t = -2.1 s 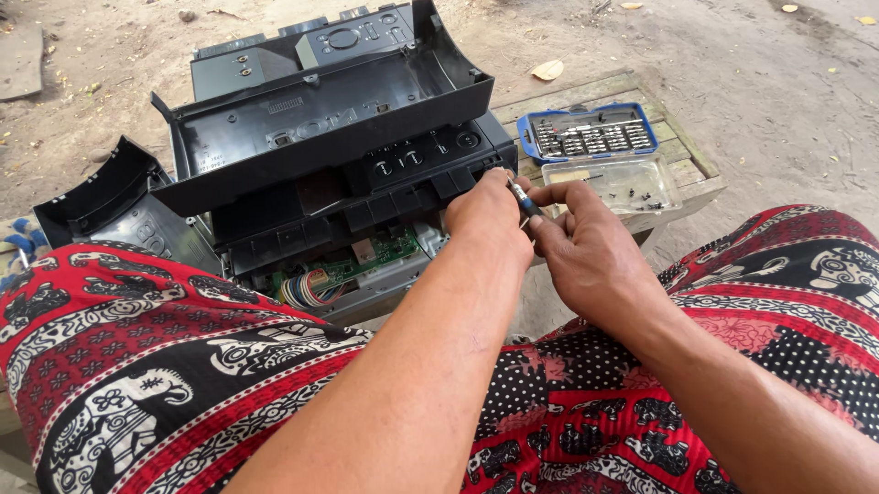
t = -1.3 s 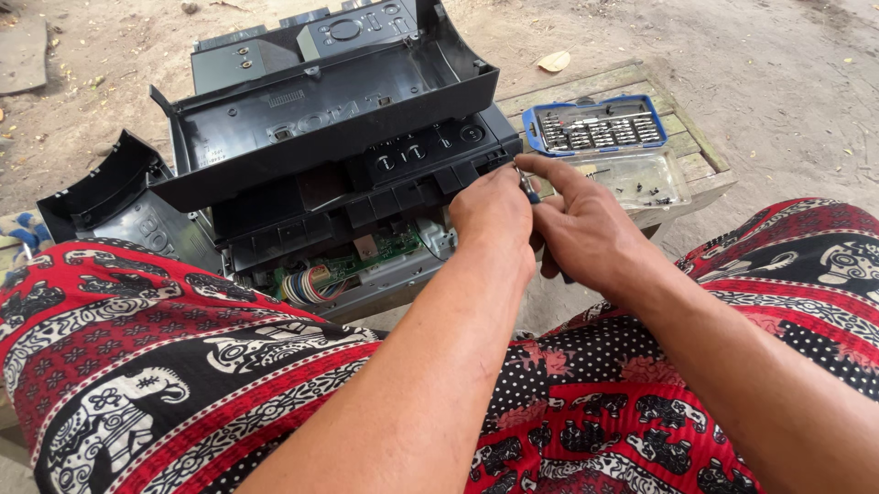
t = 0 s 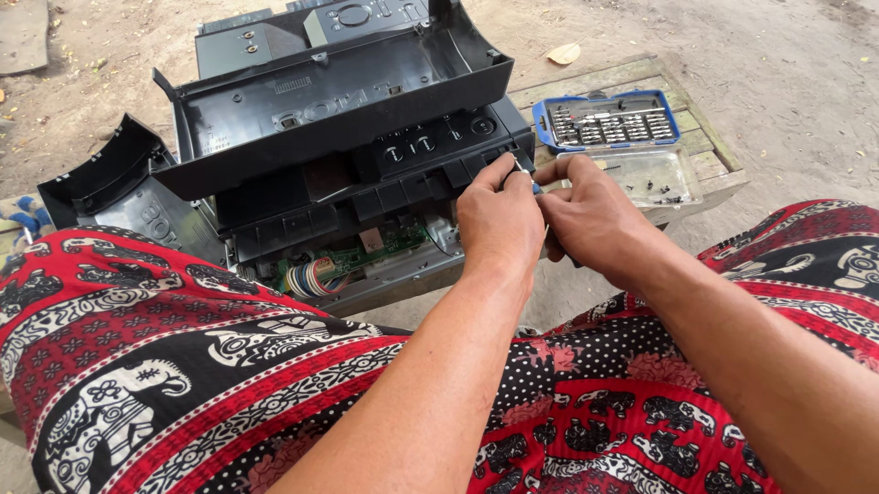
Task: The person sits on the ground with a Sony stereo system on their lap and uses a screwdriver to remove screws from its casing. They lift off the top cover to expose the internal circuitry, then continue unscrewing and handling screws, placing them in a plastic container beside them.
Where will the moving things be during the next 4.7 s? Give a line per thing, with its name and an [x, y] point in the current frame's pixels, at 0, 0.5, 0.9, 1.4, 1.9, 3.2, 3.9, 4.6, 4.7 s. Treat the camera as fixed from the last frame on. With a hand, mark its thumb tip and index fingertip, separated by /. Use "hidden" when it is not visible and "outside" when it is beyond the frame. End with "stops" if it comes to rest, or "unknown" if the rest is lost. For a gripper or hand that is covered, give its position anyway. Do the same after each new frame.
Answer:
left hand: [521, 173]/[514, 155] [519, 179]/[516, 156] [519, 191]/[514, 162] [512, 193]/[513, 154] [524, 206]/[511, 158] [525, 223]/[509, 156] [526, 224]/[507, 154] [526, 220]/[508, 152] [534, 220]/[507, 156]
right hand: [535, 197]/[534, 184] [537, 183]/[533, 194] [538, 193]/[543, 196] [543, 181]/[538, 199] [537, 186]/[537, 209] [536, 185]/[539, 203] [548, 175]/[532, 202] stops

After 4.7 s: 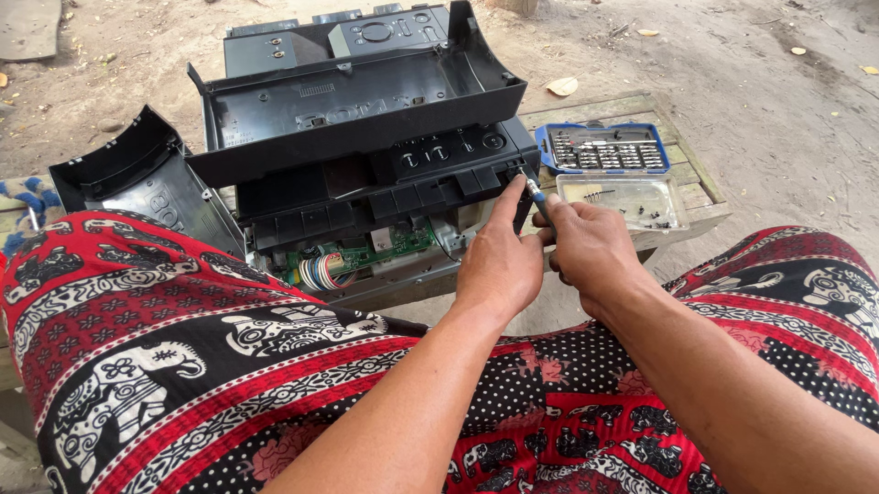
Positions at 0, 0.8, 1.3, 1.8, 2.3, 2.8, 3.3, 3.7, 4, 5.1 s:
left hand: [537, 238]/[514, 177] [542, 233]/[513, 178] [524, 238]/[514, 174] [526, 238]/[514, 175] [523, 216]/[485, 148] [515, 211]/[486, 150] [516, 219]/[489, 152] stops

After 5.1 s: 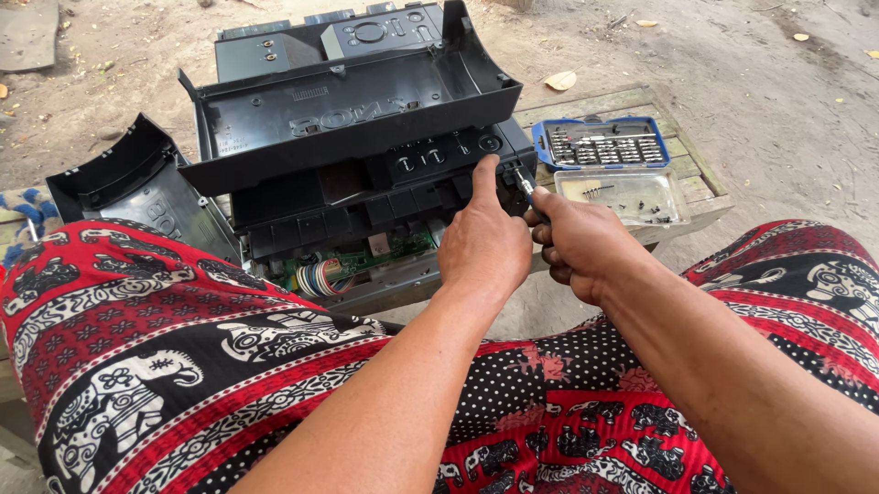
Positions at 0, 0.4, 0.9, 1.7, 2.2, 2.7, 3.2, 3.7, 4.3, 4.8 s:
blue and black screwdriver: [533, 199] [544, 197] [563, 201] [535, 210] [527, 219] stops
long black plastic cover panel: [352, 113] [352, 113] [352, 113] [352, 113] [352, 113] [352, 113] [358, 120] [365, 147] [362, 141] [366, 197]
left hand: [510, 226]/[485, 156] [520, 226]/[486, 151] [567, 231]/[578, 230] [543, 230]/[555, 232] [519, 228]/[534, 226] [373, 164]/[366, 146] [264, 184]/[210, 168] [239, 189]/[209, 196] [186, 179]/[179, 150] [181, 177]/[163, 168]
right hand: [539, 191]/[533, 218] [547, 197]/[541, 225] [565, 207]/[561, 205] [540, 216]/[537, 201] [546, 200]/[538, 189] [538, 122]/[534, 103] [518, 124]/[517, 92] [533, 114]/[537, 95] [559, 100]/[549, 78] [561, 62]/[564, 72]

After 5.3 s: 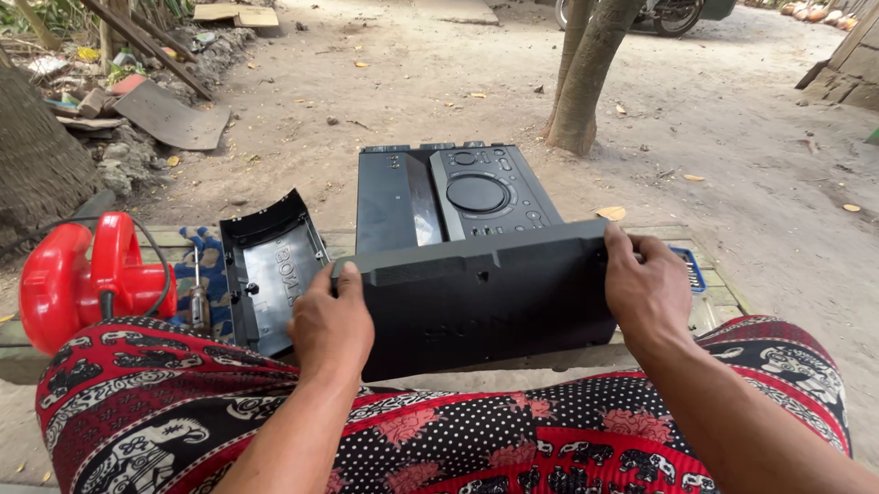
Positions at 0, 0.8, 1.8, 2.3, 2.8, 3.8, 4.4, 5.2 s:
long black plastic cover panel: [478, 299] [480, 324] [471, 323] [471, 318] [462, 327] [451, 333] [452, 360] [442, 352]
left hand: [350, 263]/[333, 265] [369, 311]/[347, 301] [361, 313]/[344, 300] [325, 312]/[342, 342] [346, 329]/[372, 332] [309, 353]/[336, 366] [315, 386]/[342, 391] [306, 371]/[337, 364]
right hand: [612, 228]/[624, 242] [604, 284]/[605, 294] [592, 288]/[593, 285] [590, 275]/[566, 300] [572, 276]/[575, 292] [582, 267]/[583, 282] [626, 308]/[579, 328] [568, 324]/[534, 359]

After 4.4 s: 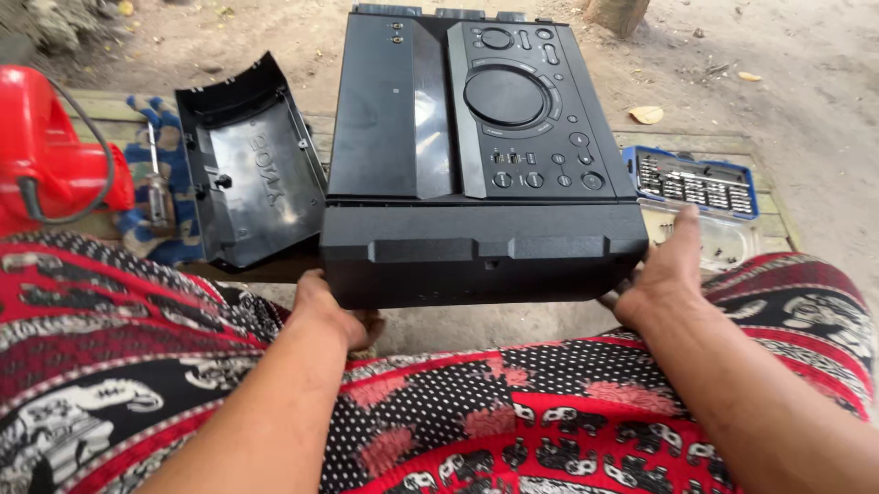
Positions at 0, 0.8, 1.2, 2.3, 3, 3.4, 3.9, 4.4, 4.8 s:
long black plastic cover panel: [483, 254] [470, 245] [470, 247] [466, 252] [436, 274] [439, 272] [445, 272] [428, 257] [421, 260]
left hand: [325, 269]/[353, 276] [315, 254]/[347, 248] [275, 221]/[302, 238] [458, 276]/[441, 189] [449, 283]/[423, 202] [455, 282]/[428, 201] [450, 288]/[426, 208] [445, 276]/[424, 185] [614, 277]/[608, 249]
right hand: [693, 208]/[622, 227] [615, 222]/[564, 257] [671, 188]/[627, 197] [671, 171]/[615, 197] [637, 263]/[578, 268] [577, 252]/[542, 236] [581, 264]/[556, 265] [601, 249]/[588, 258] [601, 259]/[601, 261]

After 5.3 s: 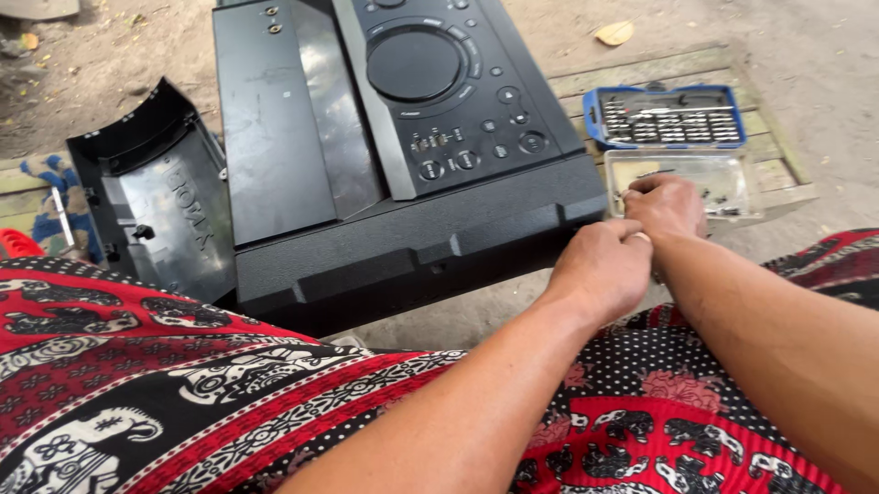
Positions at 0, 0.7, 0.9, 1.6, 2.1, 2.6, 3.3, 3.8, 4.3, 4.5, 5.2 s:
blue and black screwdriver: hidden hidden hidden hidden hidden hidden [572, 239] [512, 292] [507, 294] [501, 284] [484, 275]
left hand: [642, 235]/[647, 233] [645, 239]/[649, 237] [644, 234]/[649, 237] [598, 207]/[605, 217] [562, 239]/[574, 243] [577, 242]/[585, 254] [513, 240]/[524, 243] [449, 229]/[464, 231] [452, 229]/[468, 231] [454, 227]/[468, 233] [452, 218]/[465, 233]
right hand: [627, 195]/[632, 186] [613, 197]/[624, 203] [630, 170]/[633, 178] [611, 221]/[609, 216] [593, 204]/[584, 206] [572, 184]/[575, 201] [584, 282]/[579, 290] [532, 331]/[539, 307] [523, 333]/[536, 308] [506, 306]/[535, 315] [486, 291]/[509, 311]

